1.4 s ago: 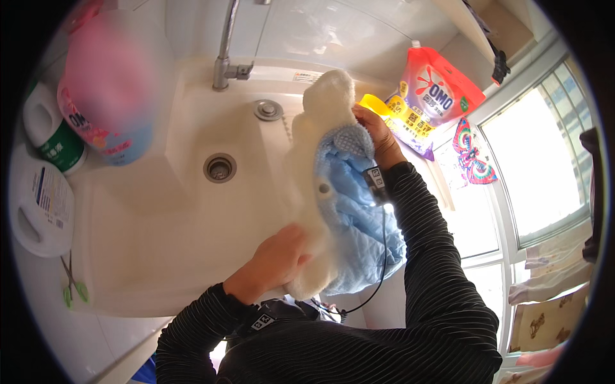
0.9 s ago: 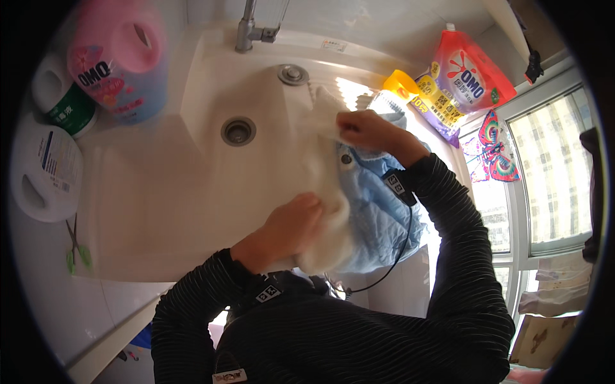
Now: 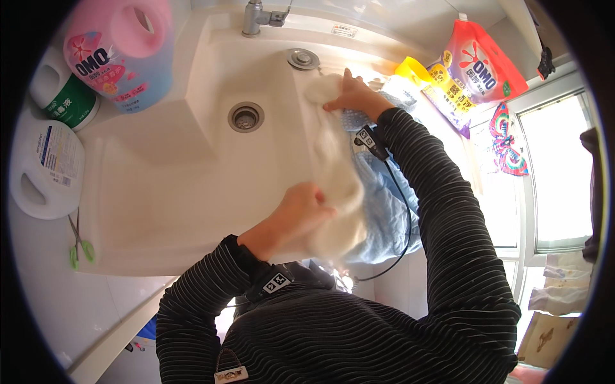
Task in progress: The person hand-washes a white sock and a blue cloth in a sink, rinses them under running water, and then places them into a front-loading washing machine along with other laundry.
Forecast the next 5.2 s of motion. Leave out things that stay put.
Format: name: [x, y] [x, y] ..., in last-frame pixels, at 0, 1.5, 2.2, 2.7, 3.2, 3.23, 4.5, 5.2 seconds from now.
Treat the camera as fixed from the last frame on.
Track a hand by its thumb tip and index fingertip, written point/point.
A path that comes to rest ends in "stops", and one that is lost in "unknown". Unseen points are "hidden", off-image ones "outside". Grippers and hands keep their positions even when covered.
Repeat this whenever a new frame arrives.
light blue garment with white fleece collar: [370, 184] [378, 183] [381, 188] [381, 184] [386, 177] [386, 177] [409, 170] [415, 184]
left hand: [331, 211]/[319, 202] [327, 200]/[330, 186] [325, 197]/[315, 183] [318, 166]/[310, 167] [329, 175]/[329, 165] [329, 173]/[329, 163] [344, 138]/[346, 133] [373, 172]/[390, 124]
right hand: [327, 107]/[345, 79] [348, 123]/[343, 99] [337, 146]/[334, 125] [373, 172]/[375, 149] [371, 158]/[367, 139] [372, 157]/[368, 139] [394, 186]/[405, 155] [416, 199]/[405, 167]

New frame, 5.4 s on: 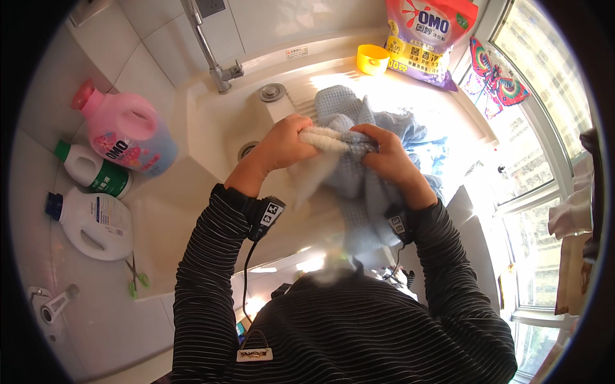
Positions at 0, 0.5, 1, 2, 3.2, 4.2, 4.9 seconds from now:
light blue garment with white fleece collar: [365, 158] [379, 156] [373, 156] [370, 160] [391, 151] [391, 136] [382, 141]
left hand: [317, 152]/[310, 140] [300, 148]/[310, 135] [299, 119]/[303, 131] [309, 129]/[307, 131] [355, 180]/[372, 166] [306, 118]/[303, 115] [307, 103]/[301, 85]
right hand: [366, 161]/[352, 132] [339, 148]/[337, 124] [305, 135]/[314, 140] [316, 108]/[324, 117] [429, 108]/[417, 98] [397, 194]/[385, 169] [365, 112]/[353, 92]

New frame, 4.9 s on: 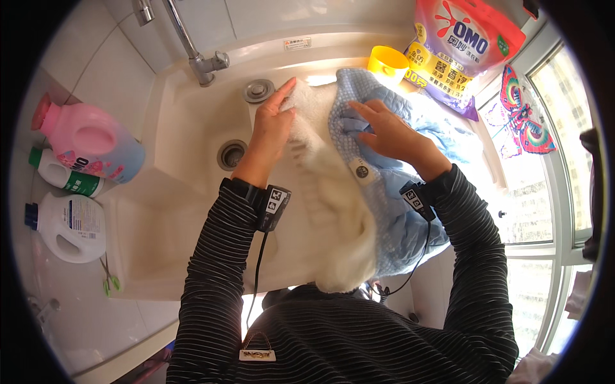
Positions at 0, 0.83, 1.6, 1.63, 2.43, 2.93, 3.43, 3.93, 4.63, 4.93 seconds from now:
light blue garment with white fleece collar: [377, 175] [370, 184] [370, 184] [371, 186] [374, 195] [377, 192] [371, 190] [371, 185] [391, 200] [391, 194]
left hand: [295, 114]/[292, 88] [334, 211]/[331, 197] [337, 205]/[325, 179] [337, 205]/[325, 178] [344, 236]/[347, 211] [341, 232]/[337, 205] [341, 233]/[338, 206] [328, 213]/[332, 202] [336, 205]/[344, 208] [338, 187]/[342, 188]
right hand: [364, 137]/[354, 108] [327, 100]/[326, 88] [313, 111]/[315, 102] [312, 114]/[314, 106] [323, 111]/[320, 85] [342, 144]/[333, 133] [321, 132]/[321, 117] [350, 67]/[353, 43] [369, 262]/[359, 265] [380, 256]/[363, 261]

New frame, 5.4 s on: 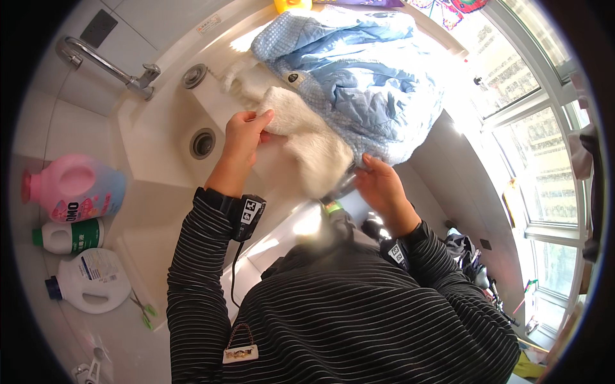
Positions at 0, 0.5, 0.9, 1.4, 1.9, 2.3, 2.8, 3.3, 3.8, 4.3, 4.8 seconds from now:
light blue garment with white fleece collar: [341, 91] [341, 92] [343, 88] [338, 82] [335, 79] [334, 82] [331, 80] [329, 91] stops
left hand: [271, 111]/[268, 117] [311, 147]/[318, 150] [304, 137]/[307, 119] [301, 102]/[303, 108] [291, 94]/[311, 110] [289, 84]/[302, 90] [273, 97]/[284, 93] [292, 132]/[295, 127] [295, 135]/[300, 129] [291, 134]/[300, 134] [289, 132]/[304, 139]
right hand: [366, 155]/[364, 157] [370, 154]/[364, 152] [373, 131]/[369, 126] [318, 125]/[319, 116] [301, 123]/[309, 112] [294, 114]/[306, 93] [331, 99]/[322, 103] [306, 133]/[294, 143] [307, 129]/[299, 143] [303, 139]/[293, 141] [303, 133]/[290, 137]

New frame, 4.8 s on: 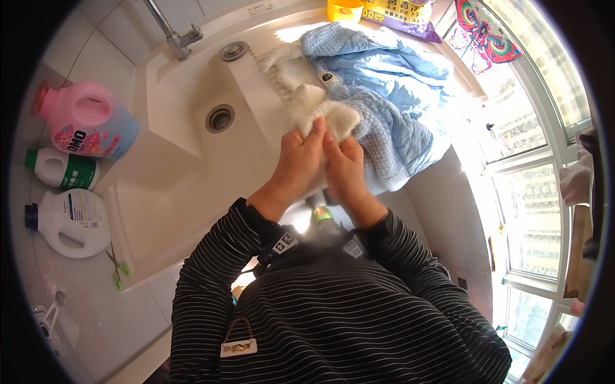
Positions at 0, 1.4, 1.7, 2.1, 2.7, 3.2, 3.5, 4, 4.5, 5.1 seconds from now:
left hand: [321, 122]/[331, 134] [294, 153]/[287, 140] [337, 160]/[330, 123] [310, 126]/[325, 137] [328, 120]/[325, 121] [336, 117]/[335, 125] [340, 133]/[340, 120] [334, 126]/[340, 124] [337, 128]/[341, 140] [335, 124]/[339, 119]
right hand: [333, 127]/[319, 128] [366, 138]/[353, 136] [363, 146]/[351, 138] [360, 140]/[350, 125] [344, 147]/[347, 126] [351, 139]/[346, 122] [363, 128]/[357, 116] [349, 136]/[342, 131] [350, 128]/[340, 133] [348, 128]/[339, 123]

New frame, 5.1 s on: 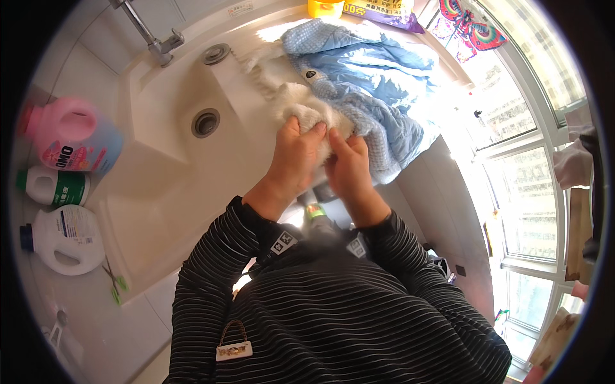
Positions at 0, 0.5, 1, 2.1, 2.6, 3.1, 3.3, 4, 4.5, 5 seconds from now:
light blue garment with white fleece collar: [354, 96] [354, 95] [354, 95] [348, 104] [334, 94] [336, 97] [336, 97] [345, 109] [341, 100] [356, 92]
left hand: [321, 120]/[325, 116] [327, 128]/[332, 124] [313, 132]/[323, 135] [295, 172]/[298, 165] [300, 149]/[290, 146] [284, 102]/[268, 100] [265, 77]/[242, 73] [262, 79]/[258, 69] [279, 61]/[283, 63] [281, 56]/[289, 56]
right hand: [335, 124]/[326, 119] [340, 118]/[330, 113] [334, 123]/[318, 123] [339, 151]/[325, 164] [367, 109]/[362, 101] [305, 38]/[301, 23] [311, 40]/[301, 31] [307, 73]/[297, 48] [287, 65]/[300, 71] [291, 60]/[294, 64]

